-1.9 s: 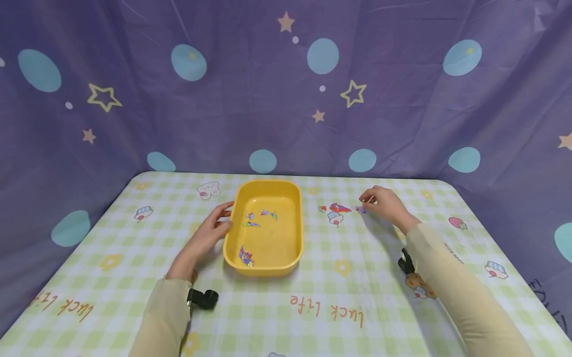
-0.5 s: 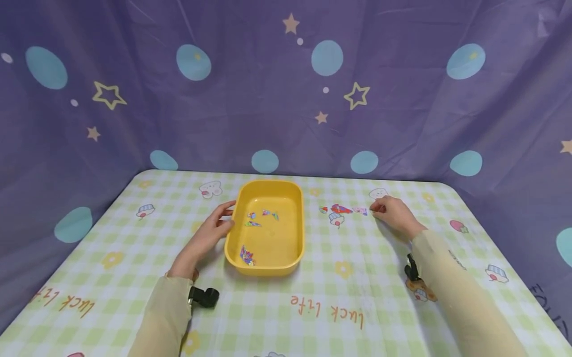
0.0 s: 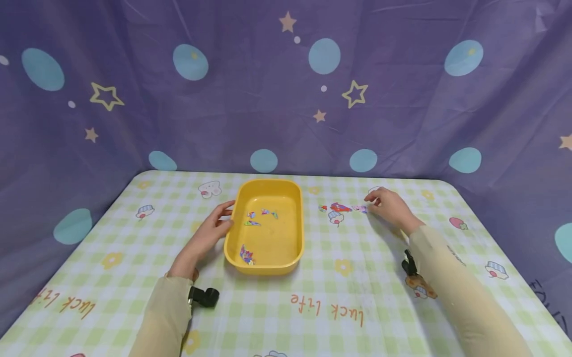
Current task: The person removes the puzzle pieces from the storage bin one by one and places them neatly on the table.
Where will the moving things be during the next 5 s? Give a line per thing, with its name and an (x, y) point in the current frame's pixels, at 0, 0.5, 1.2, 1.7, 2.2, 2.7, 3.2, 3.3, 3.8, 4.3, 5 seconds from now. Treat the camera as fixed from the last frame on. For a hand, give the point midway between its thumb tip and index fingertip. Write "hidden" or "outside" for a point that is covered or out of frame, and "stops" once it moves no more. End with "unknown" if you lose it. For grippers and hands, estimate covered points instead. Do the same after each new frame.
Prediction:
right hand: (361, 203) (338, 196) (301, 199) (281, 210) (267, 221) (252, 232) (242, 250) (242, 251) (240, 257) (245, 253) (249, 249)

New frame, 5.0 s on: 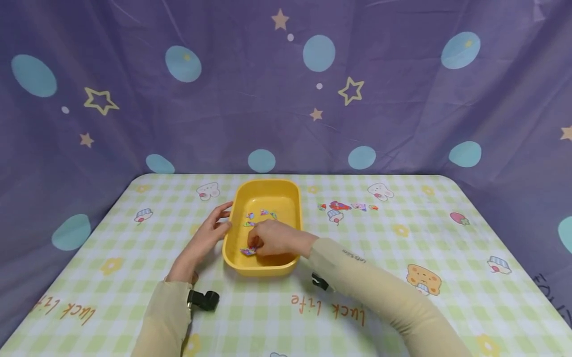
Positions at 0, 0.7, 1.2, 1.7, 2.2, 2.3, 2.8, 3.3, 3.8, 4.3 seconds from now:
large purple puzzle piece: (248, 252) (252, 254) (254, 258) (256, 249) (271, 231) (276, 226) (306, 209) (336, 205) (354, 203) (369, 203)
right hand: (248, 251) (252, 252) (252, 257) (255, 248) (266, 231) (272, 226) (300, 210) (330, 206) (348, 203) (364, 204)

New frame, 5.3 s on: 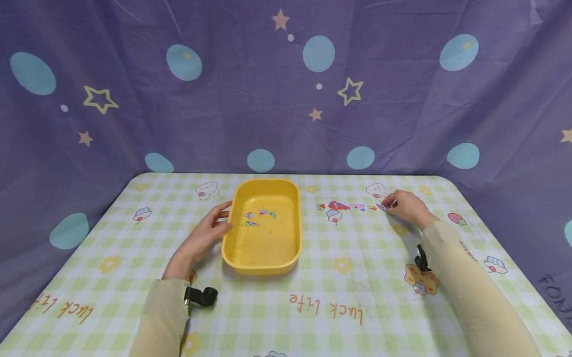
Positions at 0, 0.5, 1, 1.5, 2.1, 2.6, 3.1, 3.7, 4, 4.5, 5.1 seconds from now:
long green and blue puzzle piece: (250, 224) (250, 224) (250, 224) (250, 224) (250, 224) (250, 224) (250, 224) (251, 226) (250, 228) (250, 232) (248, 235)
right hand: (378, 208) (371, 201) (339, 190) (305, 193) (275, 204) (251, 223) (243, 226) (244, 230) (245, 231) stops

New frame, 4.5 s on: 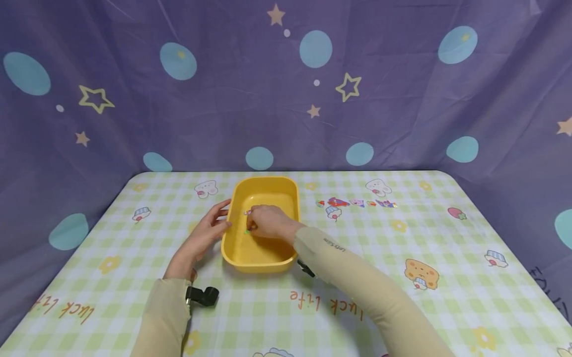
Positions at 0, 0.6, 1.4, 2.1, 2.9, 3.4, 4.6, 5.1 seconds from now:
long green and blue puzzle piece: (249, 230) (248, 234) (249, 237) (249, 235) (272, 211) (295, 199) (318, 213) (320, 214)
right hand: (245, 232) (244, 233) (244, 236) (245, 235) (266, 210) (289, 200) (310, 214) (311, 214)

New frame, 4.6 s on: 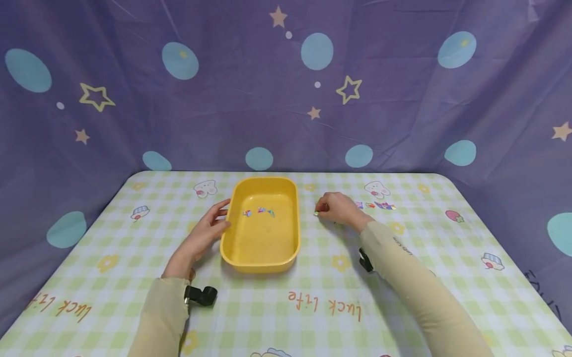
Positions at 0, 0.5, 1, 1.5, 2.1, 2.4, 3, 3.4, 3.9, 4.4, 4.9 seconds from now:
right hand: (310, 214) (311, 214) (306, 202) (281, 192) (259, 208) (262, 211) (264, 214) (264, 215) (264, 217) (261, 214) (264, 206)

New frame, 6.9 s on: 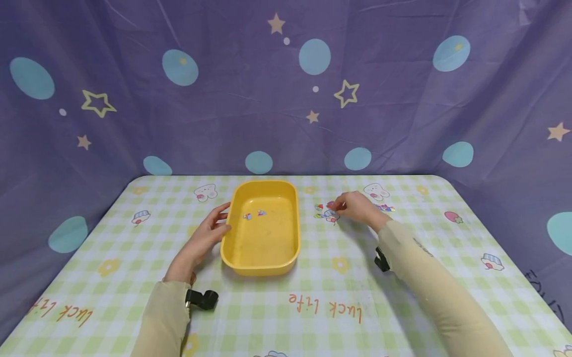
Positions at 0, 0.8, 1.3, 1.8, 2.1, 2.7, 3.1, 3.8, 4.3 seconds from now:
right hand: (327, 212) (330, 215) (310, 205) (286, 195) (276, 196) (259, 209) (252, 212) (255, 221) (258, 224)

